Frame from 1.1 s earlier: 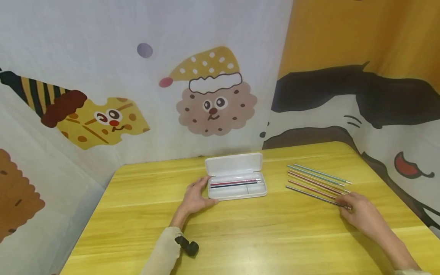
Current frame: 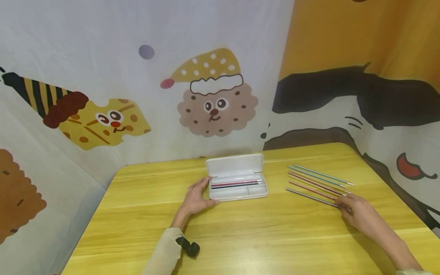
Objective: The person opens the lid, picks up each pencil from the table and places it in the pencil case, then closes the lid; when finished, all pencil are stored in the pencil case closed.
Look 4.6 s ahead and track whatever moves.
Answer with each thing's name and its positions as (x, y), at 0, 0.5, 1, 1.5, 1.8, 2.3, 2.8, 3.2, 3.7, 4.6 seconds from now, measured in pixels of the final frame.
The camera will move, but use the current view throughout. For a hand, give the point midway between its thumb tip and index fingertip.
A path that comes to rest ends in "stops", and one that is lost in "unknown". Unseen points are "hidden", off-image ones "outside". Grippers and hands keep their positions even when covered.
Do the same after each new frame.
dark blue striped pencil: (318, 199) (312, 194) (298, 189) (282, 181) (273, 178) (264, 178) (255, 177) (249, 177) (241, 178) (237, 180)
right hand: (340, 210) (335, 203) (321, 196) (304, 186) (295, 182) (285, 179) (277, 177) (270, 176) (262, 178) (256, 178)

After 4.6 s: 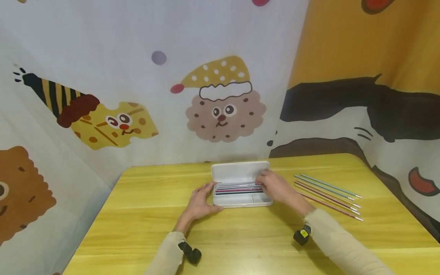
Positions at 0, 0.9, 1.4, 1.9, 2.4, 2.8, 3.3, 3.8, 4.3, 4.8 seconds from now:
red striped pencil: (329, 205) (329, 205) (329, 205) (329, 205) (329, 205) (329, 205) (327, 206) (327, 206) (326, 207) (314, 202)
right hand: (261, 186) (258, 185) (265, 185) (312, 199) (339, 214) (347, 218) (349, 218) (350, 218) (350, 219) (338, 213)

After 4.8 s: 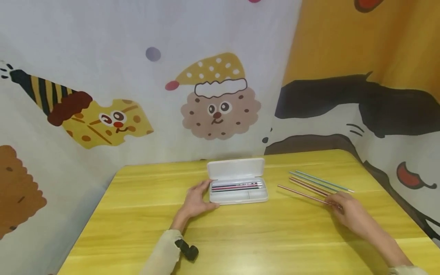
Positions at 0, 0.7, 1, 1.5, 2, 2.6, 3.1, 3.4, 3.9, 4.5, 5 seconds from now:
red striped pencil: (308, 196) (294, 189) (287, 187) (277, 183) (268, 183) (257, 181) (249, 182) (244, 183) (240, 183) (237, 185) (237, 186)
right hand: (332, 207) (316, 196) (309, 193) (299, 188) (290, 186) (279, 184) (271, 183) (266, 183) (262, 182) (259, 184) (258, 184)

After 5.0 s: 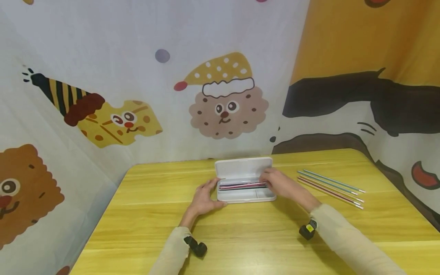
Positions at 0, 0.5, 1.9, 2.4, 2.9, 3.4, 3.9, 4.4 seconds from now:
yellow striped pencil: (329, 195) (329, 195) (329, 195) (329, 194) (329, 193) (328, 194) (321, 192) (307, 189)
right hand: (265, 183) (264, 184) (348, 203) (352, 206) (349, 204) (349, 205) (342, 201) (329, 198)

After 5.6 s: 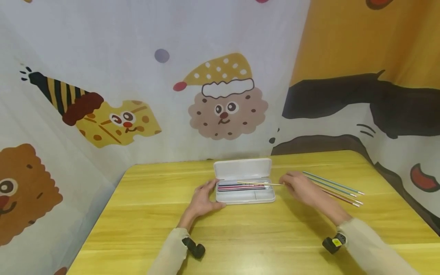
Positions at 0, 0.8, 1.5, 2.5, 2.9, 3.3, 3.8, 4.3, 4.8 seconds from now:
yellow striped pencil: (265, 184) (245, 186) (243, 187) stops
right hand: (284, 184) (268, 185) (263, 187) (261, 188) (277, 185) (321, 193) (348, 202) stops

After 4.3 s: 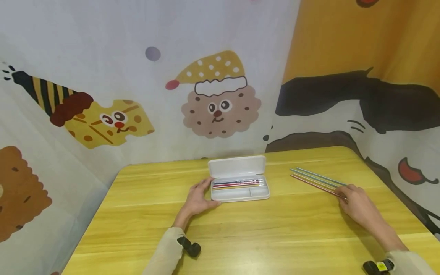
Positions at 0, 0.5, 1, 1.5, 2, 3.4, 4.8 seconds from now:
red striped pencil: (320, 188) (319, 188) (313, 185) (299, 183) (282, 183) (248, 179) (238, 183)
right hand: (340, 197) (338, 198) (332, 194) (319, 191) (302, 189) (271, 179) (260, 182)

